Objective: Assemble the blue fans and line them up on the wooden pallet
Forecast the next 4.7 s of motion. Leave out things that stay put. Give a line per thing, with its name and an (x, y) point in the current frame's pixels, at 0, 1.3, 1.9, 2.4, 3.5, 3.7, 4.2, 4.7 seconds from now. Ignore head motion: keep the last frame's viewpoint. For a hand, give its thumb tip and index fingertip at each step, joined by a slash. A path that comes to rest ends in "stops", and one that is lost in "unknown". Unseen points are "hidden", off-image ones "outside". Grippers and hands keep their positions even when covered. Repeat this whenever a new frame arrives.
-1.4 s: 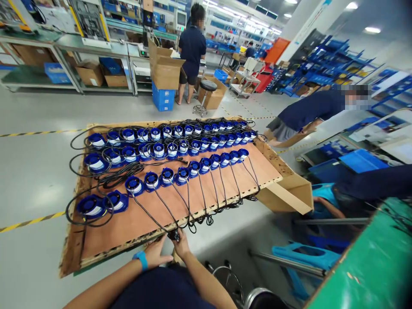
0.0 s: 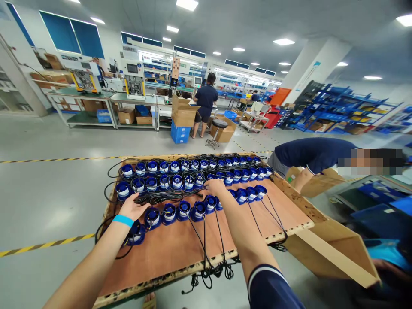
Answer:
black cable bundle: (203, 277) outside (202, 197) (195, 191) (192, 192) (192, 192) hidden hidden
black cable bundle: (227, 270) (227, 270) (227, 270) (227, 270) (231, 297) (239, 299) (235, 200) (216, 189)
left hand: (141, 193)/(144, 195) (226, 286)/(225, 303) (170, 191)/(175, 193) (172, 187)/(174, 188) outside (251, 278)/(247, 277) (210, 185)/(213, 184) (196, 184)/(198, 183)
right hand: (204, 184)/(202, 183) outside (247, 193)/(247, 195) (232, 193)/(230, 192) (233, 302)/(234, 286) outside/(246, 298) (268, 214)/(261, 218) unknown

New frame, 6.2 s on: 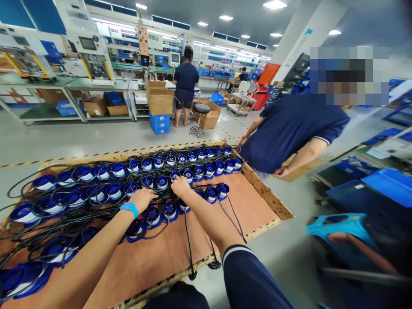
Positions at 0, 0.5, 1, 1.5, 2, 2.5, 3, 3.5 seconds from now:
black cable bundle: (204, 270) (204, 270) (201, 292) (233, 240) (200, 184) (208, 180) (210, 179) hidden
black cable bundle: (241, 249) (241, 249) (241, 249) (241, 249) (241, 249) (241, 249) (241, 249) (263, 277)
left hand: (155, 194)/(156, 196) outside/(185, 304) unknown
right hand: (173, 187)/(173, 188) (221, 282)/(222, 273) (203, 296)/(202, 280) (245, 269)/(239, 236) (224, 173)/(224, 175) (224, 173)/(223, 174) (240, 265)/(244, 254) (261, 265)/(262, 277)

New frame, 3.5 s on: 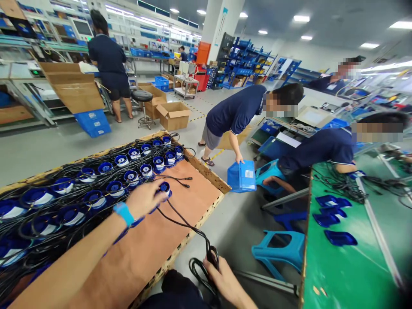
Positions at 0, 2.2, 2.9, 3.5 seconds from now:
black cable bundle: (209, 266) (114, 178) (128, 202) (128, 203)
left hand: (167, 199)/(166, 187) outside/(18, 189) (40, 267)/(45, 252) unknown
right hand: (204, 258)/(207, 267) (144, 163)/(137, 157) (137, 195)/(132, 188) outside

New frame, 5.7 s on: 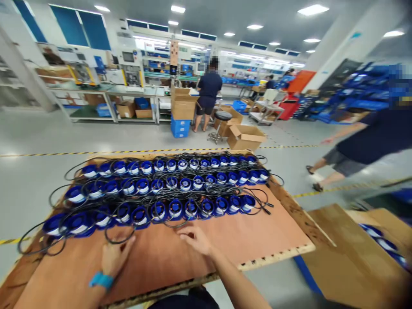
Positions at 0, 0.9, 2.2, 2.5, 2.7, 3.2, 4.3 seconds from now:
left hand: (138, 237)/(134, 244) (225, 221)/(228, 216) unknown
right hand: (182, 235)/(178, 233) (237, 212)/(240, 208) outside outside outside outside unknown

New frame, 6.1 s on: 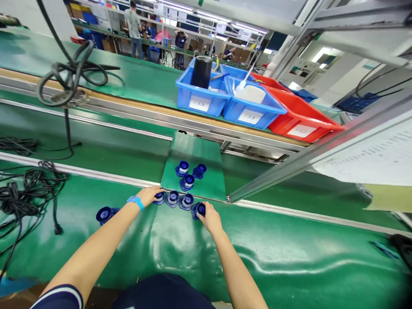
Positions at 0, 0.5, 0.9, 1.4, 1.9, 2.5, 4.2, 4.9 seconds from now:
blue fan housing: (106, 215) (106, 215) (132, 206) (149, 197) stops
bunch of blue fans with black cables: outside outside outside outside outside outside (53, 205) (85, 214)
left hand: (156, 200)/(164, 191) (117, 210)/(108, 200) (128, 208)/(132, 200) (150, 197)/(150, 198) (122, 289)/(120, 266) (104, 300)/(102, 281) outside (80, 246)/(79, 219)
right hand: (200, 216)/(201, 205) (197, 213)/(198, 208) (173, 248)/(169, 243) (178, 251)/(175, 247) (152, 260)/(148, 258) (133, 259)/(132, 252) (113, 256)/(105, 274) outside/(155, 294)

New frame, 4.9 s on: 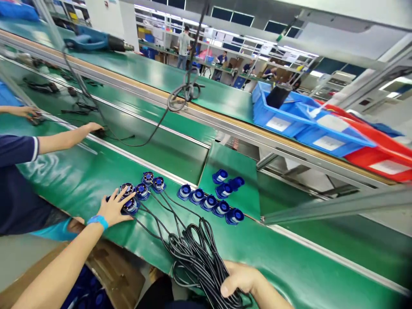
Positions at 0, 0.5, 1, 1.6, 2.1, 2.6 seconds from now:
bunch of blue fans with black cables: (140, 191) (174, 229) (224, 246) (236, 257) (241, 256) (246, 254)
left hand: (132, 217)/(135, 195) (174, 256)/(175, 237) (231, 277)/(228, 249) (235, 274)/(232, 263) unknown

